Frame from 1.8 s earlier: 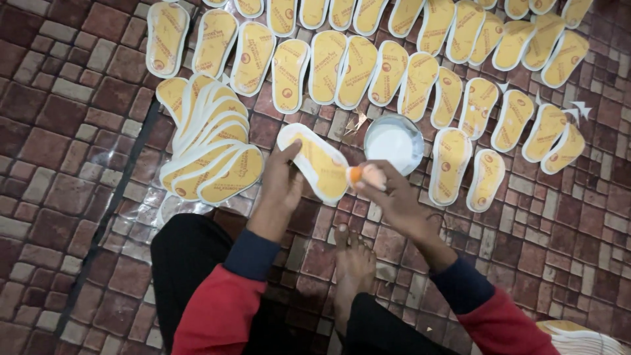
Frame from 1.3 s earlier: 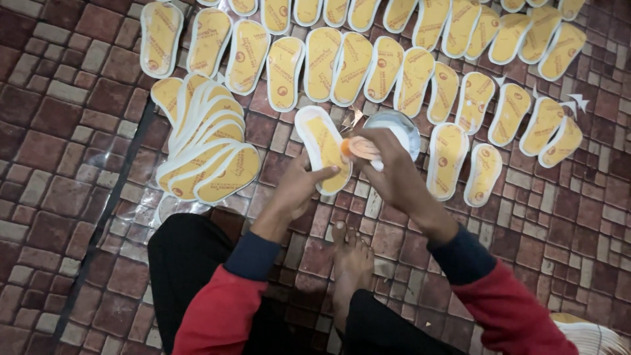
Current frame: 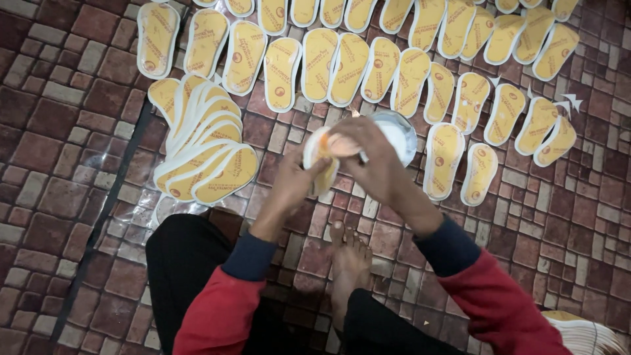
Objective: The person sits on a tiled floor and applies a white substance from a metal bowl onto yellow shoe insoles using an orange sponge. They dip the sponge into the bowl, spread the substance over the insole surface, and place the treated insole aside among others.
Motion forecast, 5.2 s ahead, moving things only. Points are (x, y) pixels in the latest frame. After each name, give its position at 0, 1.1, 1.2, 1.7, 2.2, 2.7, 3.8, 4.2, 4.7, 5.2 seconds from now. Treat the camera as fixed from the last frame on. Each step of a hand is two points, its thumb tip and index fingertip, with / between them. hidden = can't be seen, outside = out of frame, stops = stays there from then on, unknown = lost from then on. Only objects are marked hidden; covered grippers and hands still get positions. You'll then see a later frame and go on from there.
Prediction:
orange sponge: (337, 144) (341, 150) (335, 150) (340, 147) (342, 147) (392, 145) (372, 171) (387, 142) (373, 164) (351, 145)
yellow insole with white rim: (321, 161) (329, 125) (327, 127) (326, 134) stops
yellow insole with white rim: (228, 175) (228, 175) (228, 175) (228, 175) (230, 169) (338, 160) (345, 155) (345, 153) (337, 152) (334, 174)
left hand: (331, 157)/(323, 150) (323, 111)/(309, 101) (325, 115)/(315, 107) (308, 147)/(303, 117) (229, 165)/(227, 140) (339, 165)/(315, 133) (344, 173)/(342, 144) (345, 172)/(344, 141) (334, 165)/(317, 128) (335, 169)/(332, 142)
right hand: (338, 155)/(331, 130) (338, 145)/(341, 137) (332, 145)/(335, 136) (333, 146)/(337, 135) (336, 150)/(340, 135) (388, 151)/(393, 135) (359, 186)/(366, 162) (373, 154)/(388, 131) (362, 173)/(371, 150) (346, 155)/(341, 131)

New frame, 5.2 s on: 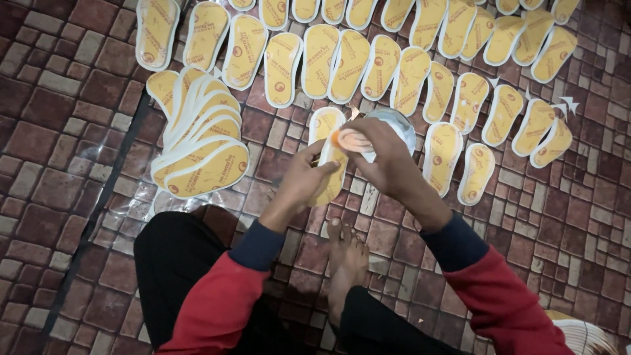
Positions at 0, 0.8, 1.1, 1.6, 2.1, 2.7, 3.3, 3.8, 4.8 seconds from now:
orange sponge: (349, 140) (363, 161) (363, 141) (357, 156) (365, 150) (346, 137) (335, 134) (316, 143) (256, 152)
yellow insole with white rim: (331, 170) (314, 149) (328, 140) (312, 130) (315, 150) (321, 163) (301, 163) (294, 141) (301, 137)
left hand: (333, 164)/(330, 138) (326, 150)/(317, 137) (339, 158)/(334, 145) (329, 146)/(324, 134) (325, 145)/(309, 120) (329, 149)/(322, 147) (306, 151)/(302, 130) (294, 130)/(283, 117) (246, 141)/(189, 125)
right hand: (344, 150)/(339, 126) (356, 157)/(357, 147) (354, 154)/(360, 128) (348, 169)/(345, 145) (358, 152)/(366, 133) (345, 149)/(336, 127) (325, 144)/(332, 119) (310, 145)/(316, 130) (253, 144)/(270, 138)

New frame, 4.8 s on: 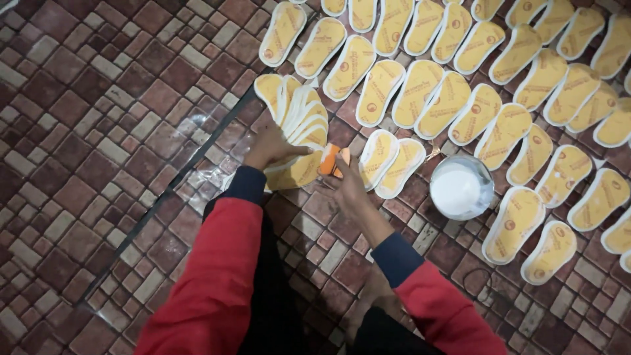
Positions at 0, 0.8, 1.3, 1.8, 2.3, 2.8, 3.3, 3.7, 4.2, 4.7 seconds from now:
orange sponge: (334, 161) (337, 202) (349, 175) (374, 181) (448, 196) (498, 195) (491, 213) (464, 262) (460, 287) (424, 272)
metal bowl: (461, 187) (461, 187) (461, 187) (461, 187) (461, 187) (462, 188) (463, 203) (438, 256) (424, 287) (424, 287)
yellow insole with white rim: (294, 172) (301, 225) (321, 203) (318, 216) (309, 225) (309, 225) (309, 225) (309, 225) (309, 225) (356, 222)
fanned stack of yellow insoles: (295, 126) (301, 172) (300, 161) (300, 169) (296, 175) stops
left hand: (330, 149)/(283, 120) (328, 204)/(285, 188) (338, 190)/(326, 150) (330, 215)/(329, 168) (330, 221)/(325, 173) (450, 187)/(442, 155) (442, 203)/(432, 177) (418, 255)/(412, 225) (356, 241)/(366, 219) (339, 244)/(359, 202)
right hand: (336, 153)/(349, 152) (334, 195)/(345, 187) (346, 169)/(347, 167) (374, 177)/(378, 172) (447, 189)/(459, 182) (505, 186)/(505, 192) (492, 203)/(496, 203) (467, 254)/(472, 251) (455, 284)/(467, 276) (417, 277)/(425, 261)

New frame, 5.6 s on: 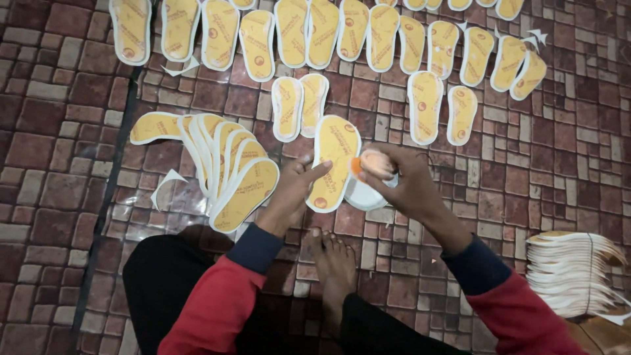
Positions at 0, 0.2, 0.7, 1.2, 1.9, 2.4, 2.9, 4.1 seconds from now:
orange sponge: (371, 164) (376, 149) (373, 139) (361, 174) (350, 138) (353, 180) (351, 142) (343, 131)
yellow insole with white rim: (333, 163) (334, 161) (330, 160) (318, 153) (318, 176) (302, 161) (315, 143) (301, 161)
left hand: (332, 163)/(330, 150) (335, 164)/(334, 150) (331, 162)/(332, 150) (318, 173)/(306, 153) (330, 163)/(323, 152) (290, 140)/(287, 134) (324, 164)/(324, 157) (310, 150)/(307, 148)
right hand: (359, 177)/(365, 146) (361, 158)/(372, 135) (356, 147)/(369, 129) (354, 181)/(361, 160) (349, 146)/(341, 127) (349, 187)/(344, 169) (346, 156)/(346, 127) (337, 144)/(337, 120)

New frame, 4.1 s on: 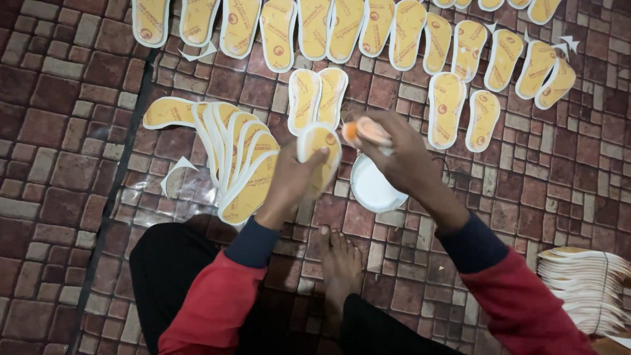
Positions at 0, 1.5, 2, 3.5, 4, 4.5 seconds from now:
orange sponge: (364, 131) (382, 103) (383, 94) (403, 170) (361, 206) (354, 209)
yellow insole with white rim: (319, 159) (376, 95) stops
yellow insole with white rim: (251, 188) (256, 181) (258, 174) (349, 166) (346, 156) (342, 155)
left hand: (329, 147)/(325, 145) (287, 185)/(269, 146) (276, 183)/(273, 150) (348, 181)/(346, 161) (342, 173)/(343, 155) (339, 173)/(337, 151)
right hand: (357, 144)/(359, 119) (373, 97)/(381, 94) (372, 93)/(379, 85) (386, 181)/(405, 155) (350, 220)/(355, 189) (346, 221)/(349, 193)

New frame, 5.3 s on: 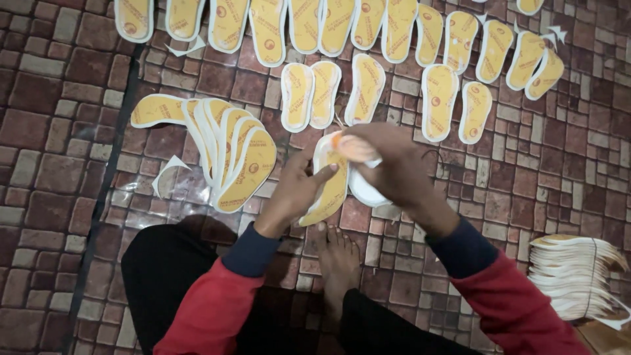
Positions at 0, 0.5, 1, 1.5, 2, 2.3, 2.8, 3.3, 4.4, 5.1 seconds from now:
orange sponge: (351, 147) (355, 196) (366, 168) (358, 175) (351, 176) (362, 146) (348, 130) (353, 148) (409, 111) (384, 171)
yellow insole with white rim: (328, 180) (316, 170) (322, 146) (313, 130) (304, 128) (302, 153) (322, 166) (315, 166) (406, 95) (410, 102)
yellow insole with white rim: (248, 170) (248, 170) (248, 170) (248, 170) (248, 170) (248, 170) (248, 170) (248, 170) (257, 160) (290, 156)
left hand: (341, 160)/(340, 148) (313, 144)/(307, 132) (338, 166)/(332, 153) (329, 149)/(326, 135) (328, 156)/(314, 137) (317, 142)/(306, 134) (339, 155)/(332, 150) (320, 149)/(320, 142) (262, 176)/(254, 145) (290, 174)/(275, 141)
right hand: (345, 158)/(342, 133) (350, 203)/(345, 184) (356, 178)/(361, 156) (347, 189)/(350, 165) (347, 174)/(350, 164) (353, 153)/(356, 128) (348, 141)/(336, 119) (348, 158)/(346, 136) (401, 104)/(407, 102) (381, 181)/(378, 161)

